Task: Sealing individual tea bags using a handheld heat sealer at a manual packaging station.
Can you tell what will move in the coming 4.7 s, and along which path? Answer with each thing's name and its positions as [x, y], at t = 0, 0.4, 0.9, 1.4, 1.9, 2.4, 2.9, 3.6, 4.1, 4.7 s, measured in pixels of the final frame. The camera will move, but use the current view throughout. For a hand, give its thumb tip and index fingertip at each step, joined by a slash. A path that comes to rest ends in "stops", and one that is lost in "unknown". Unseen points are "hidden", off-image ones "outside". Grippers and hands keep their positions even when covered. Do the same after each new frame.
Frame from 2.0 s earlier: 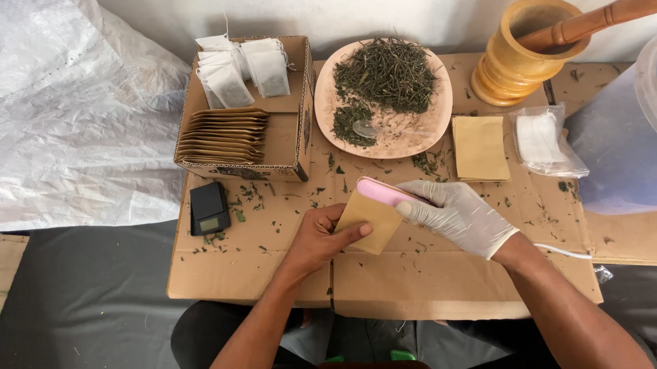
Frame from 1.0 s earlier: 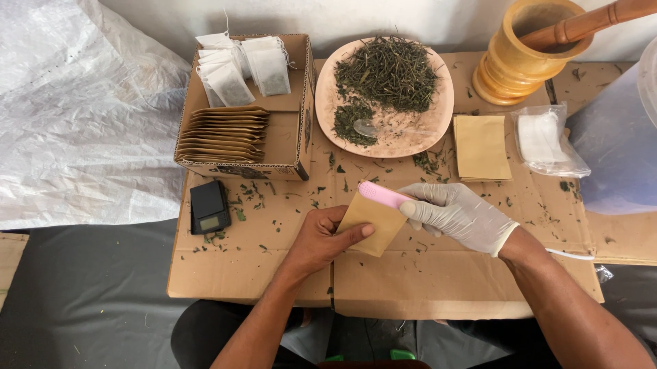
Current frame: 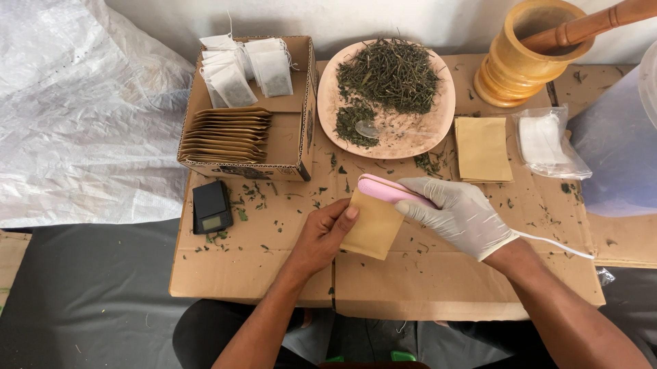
pink handheld heat sealer: [398, 194] [397, 194] [398, 197] [426, 182] [423, 202] stops
brown paper sachet: [372, 224] [370, 224] [370, 226] [355, 206] [245, 141] [282, 106] [296, 102] hidden hidden hidden
left hand: [355, 207]/[374, 206] [353, 205]/[372, 199] [351, 205]/[370, 199] [330, 194]/[348, 188] [217, 137]/[225, 119] [273, 90]/[270, 80] [293, 112]/[289, 101] [290, 118]/[291, 103] [204, 59]/[209, 64] [225, 77]/[217, 61]
right hand: [393, 207]/[396, 183] [395, 207]/[395, 182] [395, 211]/[397, 183] [422, 200]/[425, 162] [412, 217]/[415, 185] [410, 217]/[415, 183] [411, 216]/[415, 181] [409, 216]/[418, 178] [414, 213]/[421, 182] [411, 217]/[417, 170]

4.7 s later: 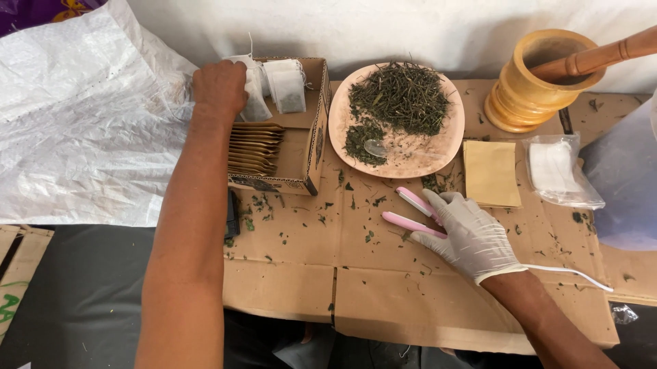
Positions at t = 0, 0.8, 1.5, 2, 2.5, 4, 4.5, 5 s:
pink handheld heat sealer: [426, 217] [429, 220] [462, 236] stops
white filled tea bag: hidden [259, 73] [425, 211] [434, 228] [425, 213] [421, 248] [436, 253] [419, 237]
left hand: [244, 93]/[237, 78] [240, 54]/[243, 53] [435, 196]/[426, 194] [447, 202]/[437, 204] [421, 221]/[429, 190] [425, 265]/[425, 231] [425, 267]/[441, 237] [417, 255]/[425, 197]
right hand: [416, 237]/[424, 190] [405, 225]/[426, 221] [453, 221]/[466, 177] [442, 232]/[445, 189] [422, 220]/[438, 198] [422, 223]/[422, 213] [433, 210]/[431, 204] [444, 209]/[448, 188]

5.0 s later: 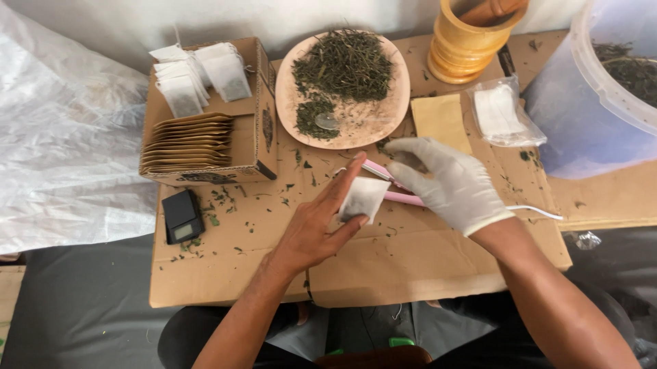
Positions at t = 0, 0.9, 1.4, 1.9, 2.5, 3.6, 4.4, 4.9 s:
pink handheld heat sealer: [398, 189] [403, 175] [407, 197] [393, 200] [386, 201] [382, 205] [375, 209] [372, 208]
white filled tea bag: [363, 199] [321, 179] [350, 202] [355, 212] [354, 213] [360, 221] stops
left hand: [366, 217]/[361, 158] [329, 198]/[300, 139] [359, 221]/[345, 165] [364, 226]/[347, 166] [364, 226]/[345, 161] [356, 220]/[347, 162] [350, 221]/[348, 166] [351, 225]/[354, 190]
right hand: [388, 168]/[390, 147] [408, 193]/[408, 175] [410, 213]/[397, 173] [400, 213]/[386, 179] [390, 215]/[383, 188] [390, 218]/[379, 190] [384, 222]/[375, 194] [382, 220]/[374, 189]

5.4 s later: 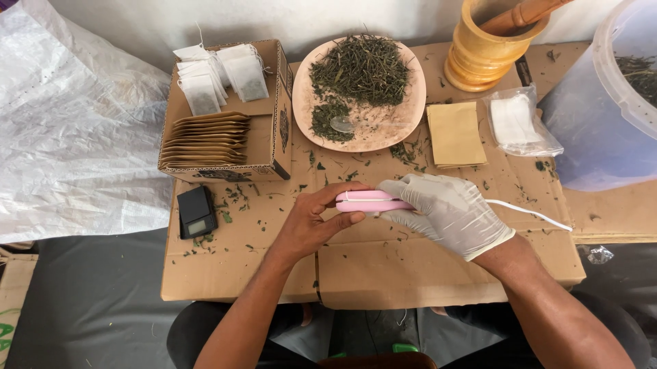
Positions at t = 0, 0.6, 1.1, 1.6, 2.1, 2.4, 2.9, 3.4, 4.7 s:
pink handheld heat sealer: [386, 202] [384, 178] [378, 184] [378, 183] [386, 176] stops
white filled tea bag: [374, 213] [358, 190] [351, 198] [352, 197] [359, 191] [360, 192] [359, 193] [360, 190] [363, 188]
left hand: [363, 217]/[366, 186] [356, 199]/[356, 176] [362, 199]/[362, 187] [360, 202]/[360, 192] [340, 184]/[360, 176] [347, 188]/[360, 174] [363, 203]/[364, 183] [363, 201]/[366, 185] [353, 195]/[356, 175]
right hand: [385, 215]/[388, 198] [384, 194]/[387, 169] [375, 200]/[379, 175] [374, 199]/[379, 175] [379, 191]/[384, 170] [376, 190]/[381, 169] stops

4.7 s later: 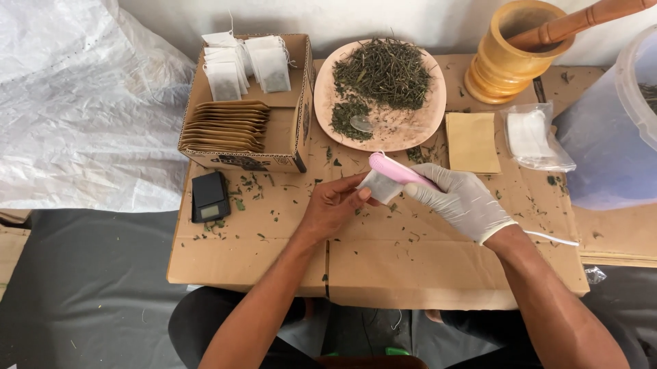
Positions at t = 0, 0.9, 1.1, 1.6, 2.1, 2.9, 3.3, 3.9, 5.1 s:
left hand: [372, 192]/[375, 173] [371, 194]/[373, 179] [374, 196]/[375, 178] [375, 198]/[377, 181] stops
right hand: [398, 186]/[401, 172] [401, 186]/[396, 178] [404, 183]/[397, 178] [404, 187]/[395, 188] [407, 186]/[398, 190] [403, 186]/[396, 186] [400, 183]/[394, 179] stops

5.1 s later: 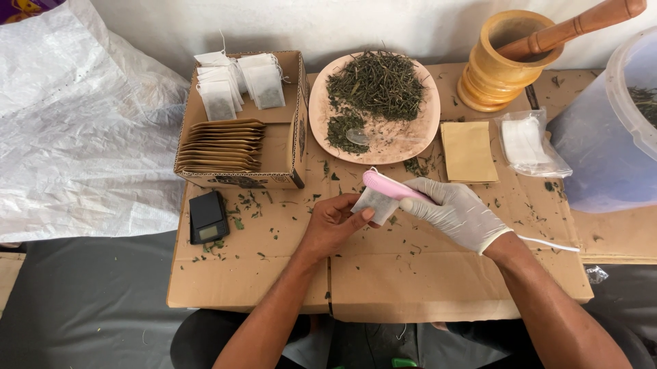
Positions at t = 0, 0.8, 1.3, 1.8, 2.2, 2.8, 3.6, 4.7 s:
pink handheld heat sealer: [400, 192] [397, 194] [397, 194] [403, 190] [420, 195] [416, 208] [425, 215] [425, 215]
white filled tea bag: [375, 205] [374, 206] [374, 207] [367, 195] [341, 177] [344, 179] stops
brown paper sachet: [469, 152] [469, 152] [469, 152] [469, 152] [469, 152] [469, 152] [469, 152] [514, 114]
left hand: [374, 211]/[378, 199] [362, 201]/[372, 191] [365, 203]/[373, 194] [358, 196]/[364, 188] [332, 182]/[339, 176] [337, 182]/[341, 176] stops
right hand: [396, 202]/[395, 189] [389, 205]/[393, 189] [388, 205]/[396, 186] [394, 206]/[399, 177] [407, 208]/[411, 180] [403, 223]/[405, 191] [462, 191]/[461, 161] [551, 137]/[528, 125]

